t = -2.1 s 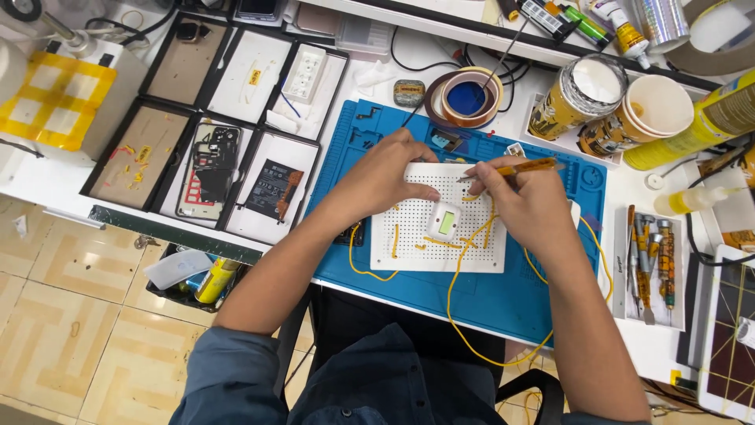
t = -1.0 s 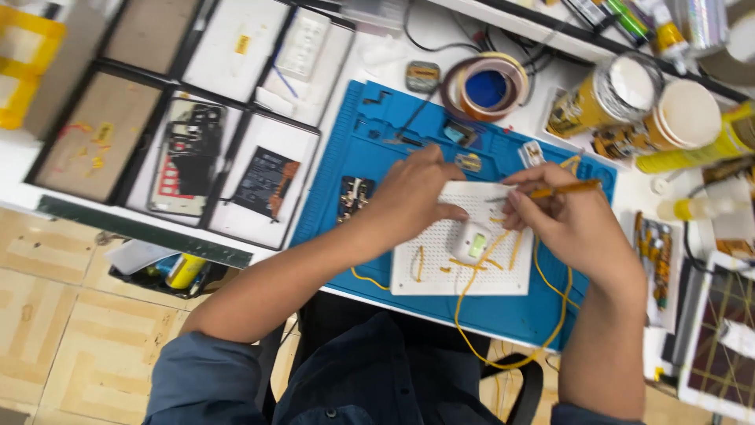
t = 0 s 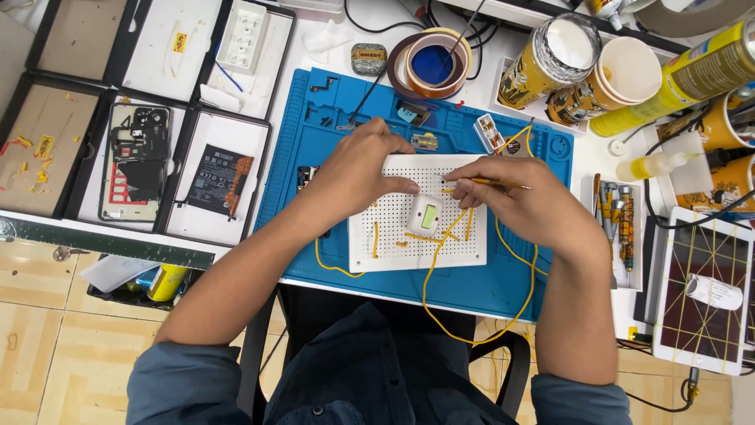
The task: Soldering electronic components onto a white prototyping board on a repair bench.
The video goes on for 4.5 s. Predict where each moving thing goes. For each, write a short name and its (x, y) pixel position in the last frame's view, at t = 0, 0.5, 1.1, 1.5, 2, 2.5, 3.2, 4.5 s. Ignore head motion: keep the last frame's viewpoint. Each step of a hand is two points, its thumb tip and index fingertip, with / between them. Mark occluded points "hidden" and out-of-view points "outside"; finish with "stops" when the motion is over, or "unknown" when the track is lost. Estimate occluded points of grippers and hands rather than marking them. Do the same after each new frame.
orange-handled precision tweezers: (488, 182) (490, 179) (494, 176) (488, 166) (493, 145) (493, 145) (499, 141) (489, 161)
right hand: (466, 184)/(447, 185) (462, 179)/(450, 180) (466, 180)/(451, 170) (464, 169)/(449, 169) (470, 153)/(454, 160) (466, 156)/(453, 158) (471, 151)/(458, 154) (460, 163)/(453, 162)

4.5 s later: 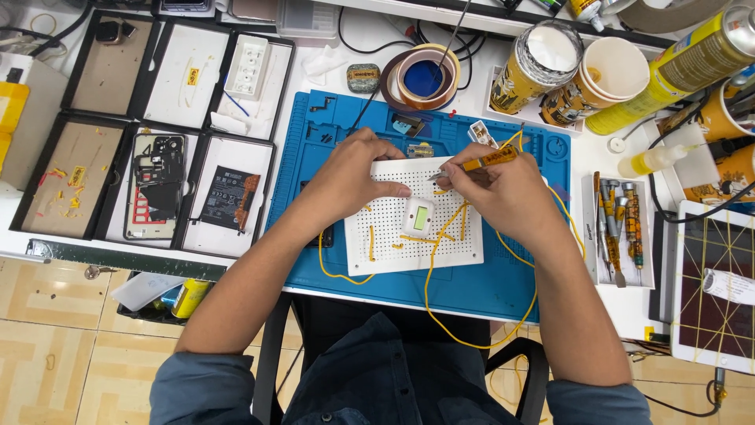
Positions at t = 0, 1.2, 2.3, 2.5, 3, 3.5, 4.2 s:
orange-handled precision tweezers: (477, 164) (477, 157) (460, 181) (464, 164) (473, 162) (459, 179) (466, 169)
right hand: (447, 168)/(443, 167) (453, 165)/(443, 170) (444, 180)/(426, 180) (442, 173)/(433, 170) (445, 161)/(436, 182) (439, 175)/(430, 185) (443, 172)/(437, 176)

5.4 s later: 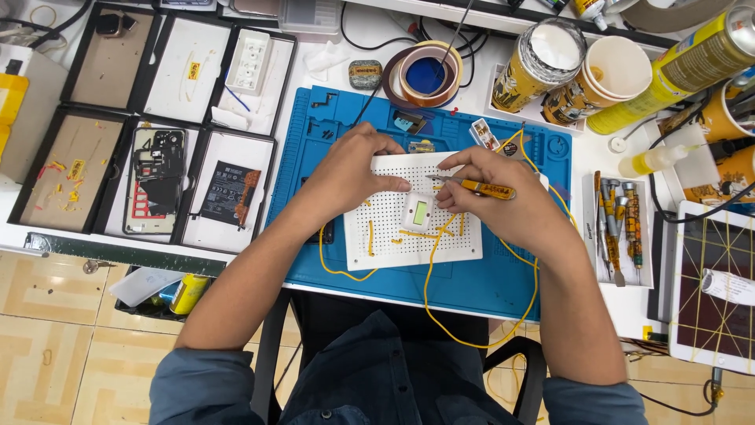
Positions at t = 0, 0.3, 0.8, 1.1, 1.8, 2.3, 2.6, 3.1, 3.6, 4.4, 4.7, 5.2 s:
orange-handled precision tweezers: (474, 187) (479, 179) (482, 172) (480, 172) (486, 154) (471, 181) (478, 186) (470, 170) (481, 164) (513, 133) (506, 137) (474, 144)
left hand: (403, 189)/(399, 158) (404, 189)/(400, 157) (405, 189)/(401, 157) (404, 189)/(401, 156) (407, 187)/(402, 154) (405, 188)/(401, 155) (404, 187)/(400, 154) (403, 186)/(398, 153) (403, 188)/(397, 154) (427, 179)/(416, 155) (421, 173)/(415, 156) (410, 161)/(412, 154)
right hand: (450, 193)/(436, 175) (451, 188)/(437, 176) (454, 178)/(439, 170) (453, 174)/(438, 171) (461, 159)/(446, 166) (454, 176)/(432, 179) (454, 185)/(432, 185) (449, 171)/(435, 160) (460, 163)/(448, 170) (489, 126)/(475, 144) (480, 132)/(468, 150) (447, 146)/(443, 162)

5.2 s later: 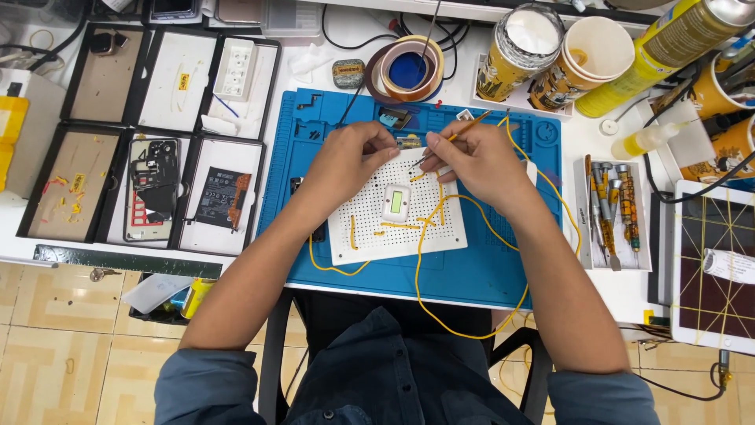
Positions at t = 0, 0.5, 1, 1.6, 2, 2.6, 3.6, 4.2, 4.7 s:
orange-handled precision tweezers: (455, 136) (458, 136) (455, 136) (455, 138) (451, 139) (441, 148) (441, 157) stops
left hand: (394, 157)/(396, 150) (400, 170)/(401, 168) (396, 164)/(392, 165) (386, 149)/(388, 147) (66, 143)/(136, 193) (380, 172)/(367, 152) (384, 185)/(368, 160) stops
right hand: (428, 139)/(426, 155) (432, 136)/(427, 152) (430, 137)/(425, 153) (429, 137)/(424, 152) (424, 140)/(421, 159) (417, 155)/(415, 162) (417, 156)/(418, 157) (419, 161)/(412, 161) (417, 170)/(406, 173)

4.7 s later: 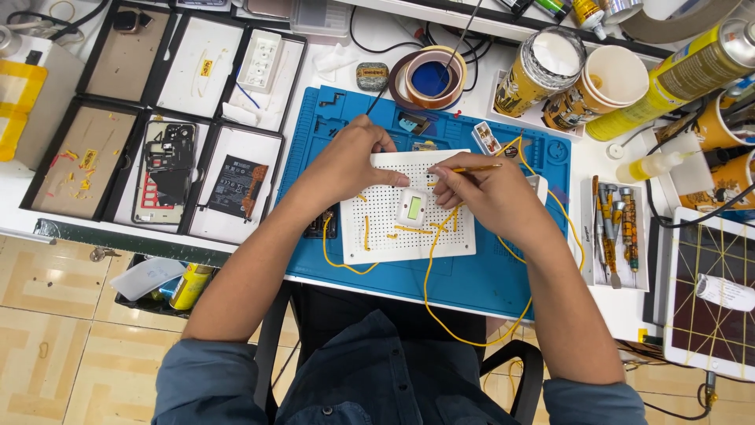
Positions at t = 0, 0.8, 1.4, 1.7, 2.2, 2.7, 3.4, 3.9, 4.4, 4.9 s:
orange-handled precision tweezers: (464, 170) (465, 171) (458, 174) (472, 180) (475, 176) (484, 158) (470, 147) (469, 165) (481, 154) (508, 133)
left hand: (403, 184)/(390, 157) (403, 184)/(391, 157) (404, 185)/(391, 157) (404, 179)/(391, 153) (402, 175)/(390, 147) (402, 175)/(392, 146) (402, 174)/(391, 146) (398, 168)/(388, 141) (396, 173)/(388, 144) (415, 163)/(415, 158)
right hand: (439, 175)/(427, 177) (447, 176)/(432, 173) (442, 178)/(430, 176) (448, 179)/(433, 173) (452, 176)/(435, 161) (458, 167)/(445, 161) (448, 156)/(437, 159) (448, 164)/(432, 165) (457, 152)/(442, 162) (486, 126)/(466, 132)

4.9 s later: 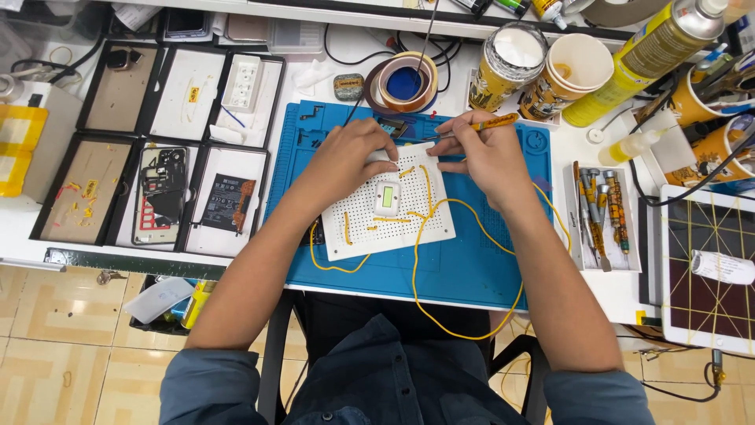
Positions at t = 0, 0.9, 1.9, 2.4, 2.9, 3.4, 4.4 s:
orange-handled precision tweezers: (477, 128) (473, 130) (469, 132) (450, 144) (446, 145) (448, 144) (455, 145)
left hand: (393, 166)/(392, 160) (398, 166)/(388, 159) (75, 132)/(143, 185) (375, 172)/(367, 153) (376, 179)/(369, 151) (364, 145)/(369, 147) (362, 143)/(366, 149)
right hand: (455, 123)/(437, 131) (453, 126)/(435, 135) (444, 126)/(437, 143) (422, 149)/(420, 157) (418, 153)/(415, 160) (421, 151)/(419, 157) (437, 136)/(424, 152)

